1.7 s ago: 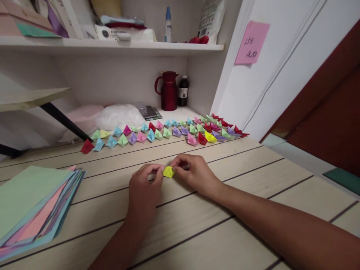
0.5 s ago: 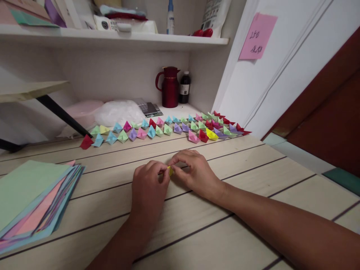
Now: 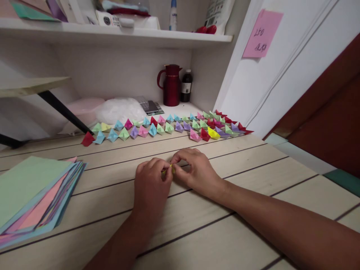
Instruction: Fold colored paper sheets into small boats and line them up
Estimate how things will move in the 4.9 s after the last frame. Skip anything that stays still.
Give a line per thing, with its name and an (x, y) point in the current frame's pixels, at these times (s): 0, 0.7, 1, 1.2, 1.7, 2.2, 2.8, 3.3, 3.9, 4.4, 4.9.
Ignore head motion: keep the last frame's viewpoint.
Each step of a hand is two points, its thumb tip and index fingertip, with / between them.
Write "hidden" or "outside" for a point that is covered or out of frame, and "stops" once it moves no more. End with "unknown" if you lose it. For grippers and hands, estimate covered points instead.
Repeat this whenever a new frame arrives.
left hand: (168, 168)/(170, 173) (167, 168)/(170, 172) (159, 168)/(161, 168) (159, 164)/(158, 161) (165, 164)/(166, 164) (161, 163)/(159, 156) (162, 164)/(163, 165) (164, 167)/(166, 170) (166, 171)/(167, 174) (170, 173)/(168, 172) (165, 172)/(169, 172)
right hand: (176, 166)/(174, 168) (175, 165)/(175, 168) (181, 159)/(178, 162) (180, 158)/(178, 160) (177, 161)/(175, 163) (178, 160)/(175, 162) (178, 164)/(175, 165) (177, 173)/(173, 171) (183, 167)/(170, 159) (180, 167)/(170, 160) (182, 170)/(173, 165)

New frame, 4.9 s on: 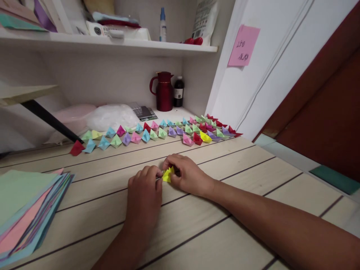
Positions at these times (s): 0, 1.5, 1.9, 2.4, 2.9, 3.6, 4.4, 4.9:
yellow paper boat: (168, 175) (172, 177) (173, 178) (174, 178) (171, 176) (170, 175) (170, 174) (171, 169)
left hand: (159, 180)/(162, 179) (165, 182)/(169, 178) (166, 182)/(169, 177) (167, 182)/(171, 178) (166, 181)/(168, 181) (157, 176)/(162, 167) (163, 179)/(165, 182) (162, 173)/(161, 179)
right hand: (175, 176)/(166, 172) (177, 178)/(170, 176) (179, 175)/(169, 175) (179, 173)/(172, 175) (176, 173)/(171, 173) (173, 173)/(171, 172) (169, 174)/(171, 175) (165, 177)/(172, 172)

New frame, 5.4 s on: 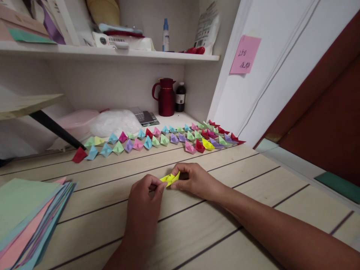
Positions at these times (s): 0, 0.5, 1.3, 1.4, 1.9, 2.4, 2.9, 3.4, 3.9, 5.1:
left hand: (163, 183)/(162, 190) (165, 190)/(165, 192) (164, 191)/(166, 193) (164, 191)/(166, 193) (164, 190)/(166, 193) (163, 189)/(166, 190) (163, 188)/(161, 196) (164, 185)/(161, 193) (163, 181)/(161, 183) (165, 180)/(164, 187)
right hand: (169, 187)/(173, 180) (173, 190)/(173, 185) (180, 186)/(178, 186) (179, 188)/(177, 184) (179, 187)/(174, 185) (174, 187)/(169, 188) (171, 189)/(176, 183) (170, 183)/(176, 176) (169, 179)/(177, 168) (175, 166)/(175, 158)

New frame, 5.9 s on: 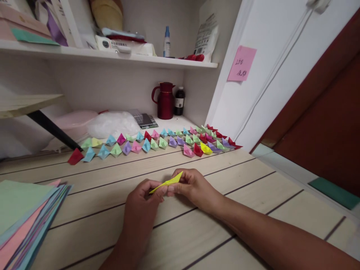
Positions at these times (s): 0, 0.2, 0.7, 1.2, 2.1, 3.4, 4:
left hand: (167, 186)/(166, 192) (166, 184)/(165, 191) (166, 182)/(165, 194) (165, 184)/(157, 178) (156, 190)/(160, 187) (156, 194)/(158, 193) (161, 198)/(165, 194)
right hand: (167, 190)/(172, 190) (171, 181)/(171, 193) (177, 168)/(171, 187) (171, 178)/(170, 178) (176, 186)/(173, 177) (179, 185)/(175, 180) (184, 183)/(168, 167)

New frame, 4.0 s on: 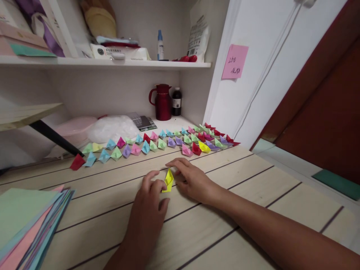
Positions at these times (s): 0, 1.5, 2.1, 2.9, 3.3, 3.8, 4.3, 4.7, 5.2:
left hand: (161, 198)/(165, 193) (162, 192)/(167, 189) (160, 193)/(165, 185) (161, 194)/(167, 194) (161, 193)/(169, 194) (164, 192)/(168, 196) (161, 195)/(166, 194) (163, 197)/(167, 180) (161, 196)/(166, 183)
right hand: (183, 182)/(167, 167) (176, 175)/(172, 173) (177, 187)/(169, 179) (176, 187)/(169, 185) (175, 187)/(169, 184) (172, 184)/(167, 183) (176, 176)/(171, 167) (176, 175)/(170, 167) (176, 173)/(173, 172)

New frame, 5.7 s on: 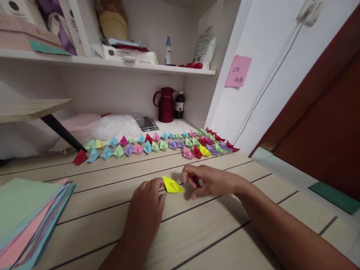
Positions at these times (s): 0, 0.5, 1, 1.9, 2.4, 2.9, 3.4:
yellow paper boat: (173, 186) (172, 186) (168, 177) (164, 178) (165, 177) (163, 176) (163, 174)
left hand: (160, 195)/(165, 187) (161, 194)/(164, 193) (161, 193)/(165, 195) (157, 190)/(162, 191) stops
right hand: (194, 200)/(187, 185) (182, 203)/(181, 190) (178, 185)/(177, 184) (179, 182)/(173, 174) (176, 182)/(173, 179) (171, 192)/(169, 180) (166, 187)/(167, 183)

